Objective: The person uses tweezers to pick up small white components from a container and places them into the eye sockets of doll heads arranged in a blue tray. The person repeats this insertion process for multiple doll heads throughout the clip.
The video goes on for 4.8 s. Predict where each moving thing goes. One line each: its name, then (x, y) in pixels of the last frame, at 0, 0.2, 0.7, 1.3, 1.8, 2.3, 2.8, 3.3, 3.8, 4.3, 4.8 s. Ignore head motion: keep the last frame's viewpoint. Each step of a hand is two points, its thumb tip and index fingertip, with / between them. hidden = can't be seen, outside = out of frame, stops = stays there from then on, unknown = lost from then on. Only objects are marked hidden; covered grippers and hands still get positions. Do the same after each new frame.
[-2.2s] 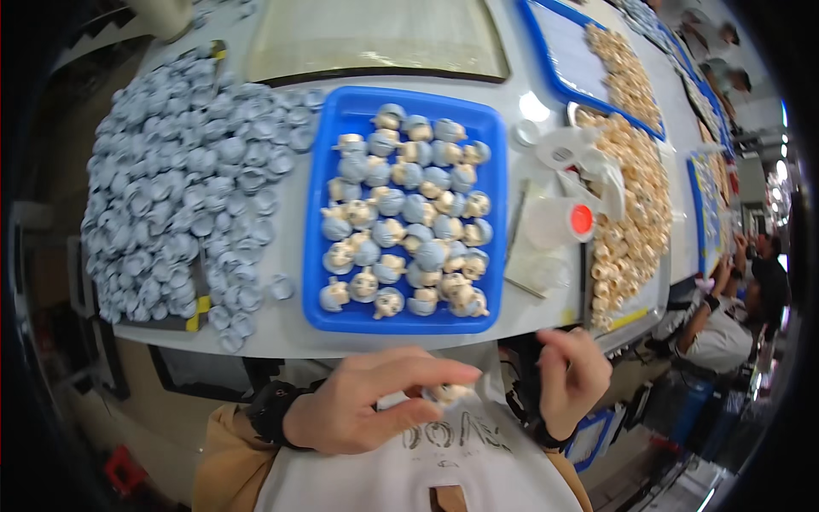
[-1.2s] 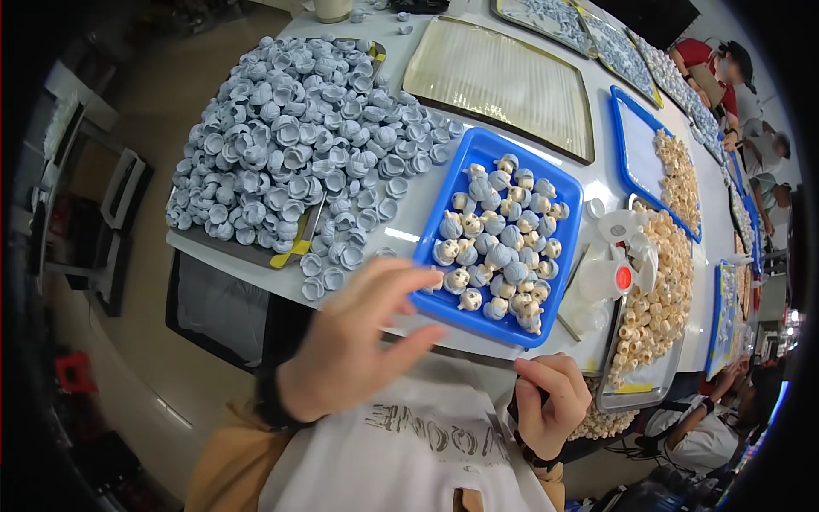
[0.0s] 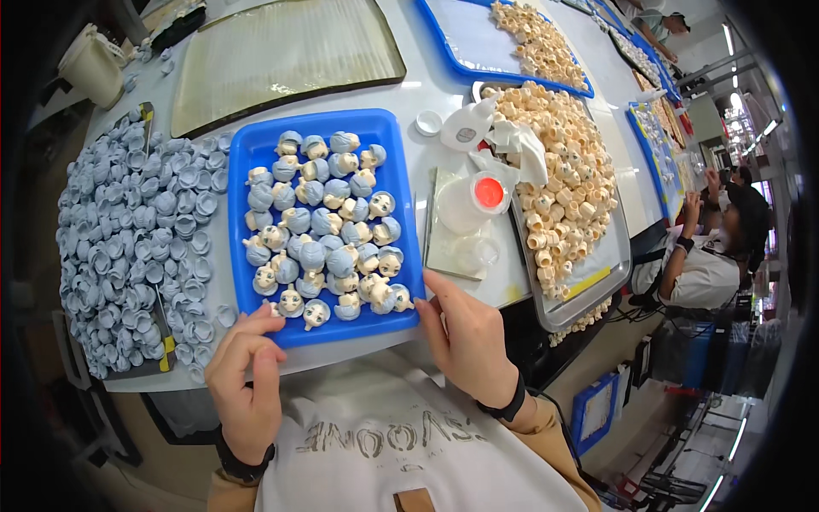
blue tray of doll heads: (325, 227) (306, 236) stops
metal tweezers: (426, 233) (426, 233) (426, 233) (438, 266) (479, 267) (516, 269) (519, 269) (525, 274) (557, 280) (543, 266) (541, 259)
left hand: (265, 346)/(274, 356) (229, 358)/(244, 374) (228, 397)/(266, 411) (244, 412)/(288, 391) (272, 414)/(282, 432) (291, 394)/(299, 407) (414, 386)/(379, 315) (488, 311)/(451, 225) (482, 296)/(465, 236) (476, 284)/(469, 233) (472, 286)/(469, 243)
right hand: (419, 307)/(424, 275) (419, 308)/(425, 265) (421, 337)/(426, 319) (423, 306)/(432, 296) (515, 335)/(523, 319) (524, 302)/(535, 286) (528, 299)/(542, 285) (524, 306)/(532, 299) (573, 334)/(569, 302) (558, 299)/(553, 270) (542, 278)/(538, 268)

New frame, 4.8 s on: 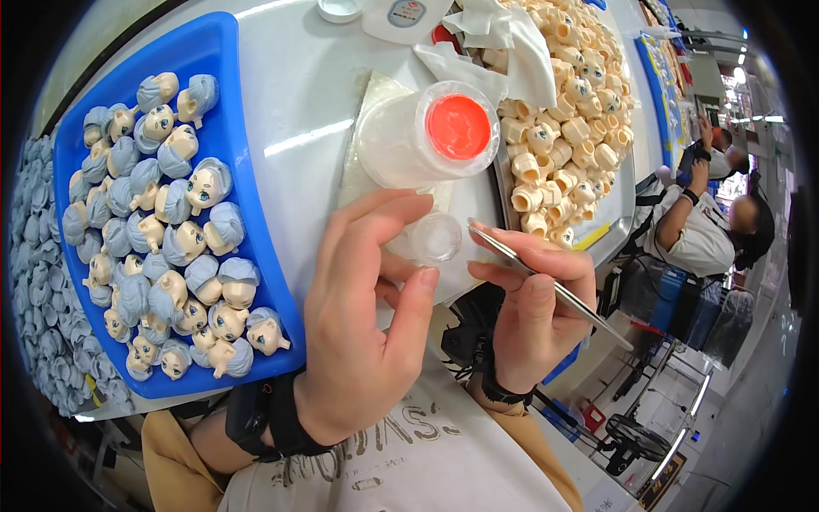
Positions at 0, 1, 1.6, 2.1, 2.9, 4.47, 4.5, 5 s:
metal tweezers: (550, 283) (553, 285) (549, 281) (544, 293) (549, 280) (550, 284) (549, 284) (529, 284)
right hand: (535, 276)/(529, 252) (542, 277)/(534, 253) (545, 277)/(533, 247) (541, 298)/(536, 260) (547, 271)/(532, 245) (540, 274)/(534, 247) (539, 275)/(534, 248) (527, 293)/(531, 259)

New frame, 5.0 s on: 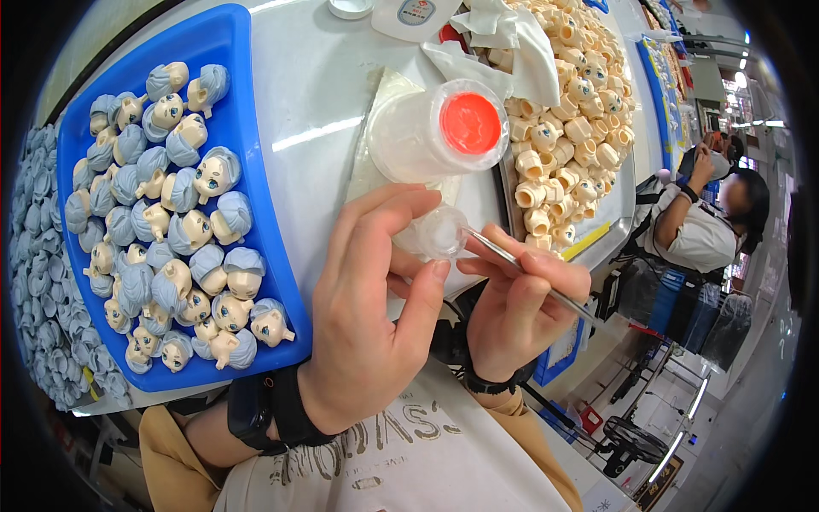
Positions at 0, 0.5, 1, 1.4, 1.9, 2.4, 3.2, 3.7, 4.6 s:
metal tweezers: (532, 276) (551, 273) (552, 271) (546, 288) (543, 276) (544, 273) (507, 275) (543, 282) (543, 278)
right hand: (531, 284)/(534, 252) (551, 267)/(537, 239) (543, 263)/(537, 237) (526, 278)/(537, 251) (550, 287)/(543, 247) (541, 269)/(533, 243) (495, 293)/(521, 270) (535, 279)/(538, 248) (537, 276)/(533, 247)

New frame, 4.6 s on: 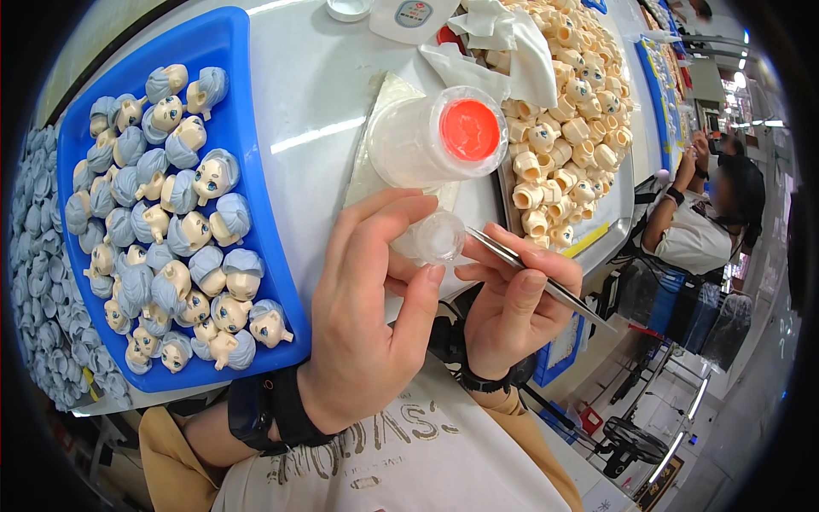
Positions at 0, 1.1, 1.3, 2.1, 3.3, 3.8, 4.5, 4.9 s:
metal tweezers: (541, 280) (523, 308) (539, 293) (545, 278) (543, 278) (523, 287) (537, 284) (534, 287)
right hand: (535, 278)/(532, 249) (510, 292)/(523, 270) (522, 286)/(532, 254) (549, 279)/(539, 248) (539, 278)/(529, 247) (517, 288)/(524, 256) (537, 287)/(529, 253) (524, 289)/(527, 255)

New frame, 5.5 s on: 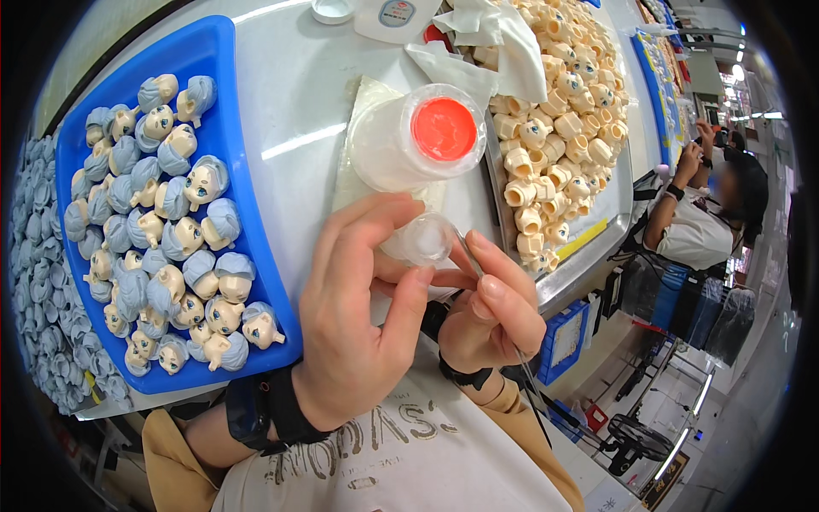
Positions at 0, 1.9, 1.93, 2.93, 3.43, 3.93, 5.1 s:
metal tweezers: (498, 307) (534, 278) (534, 278) (530, 284) (530, 276) stops
left hand: (417, 267)/(406, 208) (403, 277)/(405, 212) (403, 277)/(405, 212) (408, 275)/(404, 211) stops
right hand: (478, 284)/(485, 281) (535, 279)/(519, 246) (535, 279)/(518, 246) (520, 279)/(511, 247) (536, 278)/(519, 244) stops

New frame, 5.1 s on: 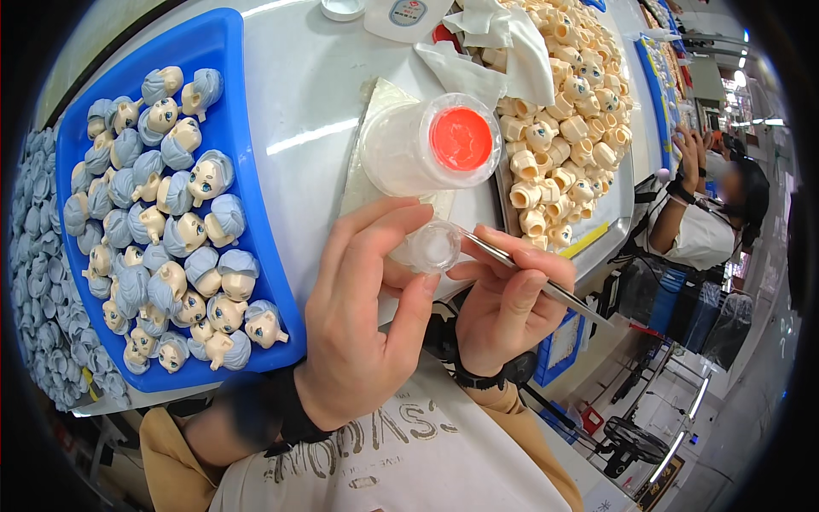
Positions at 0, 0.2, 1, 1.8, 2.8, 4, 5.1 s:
metal tweezers: (535, 276) (535, 276) (536, 276) (526, 284) (509, 292) (518, 285) (512, 272)
small clear plastic cup: (430, 246) (430, 246) (430, 245) (425, 243) (401, 259) (408, 275) (408, 276)
pale yellowish rectangular pad: (380, 188) (380, 188) (380, 188) (380, 188) (357, 202) (358, 219) (358, 219)

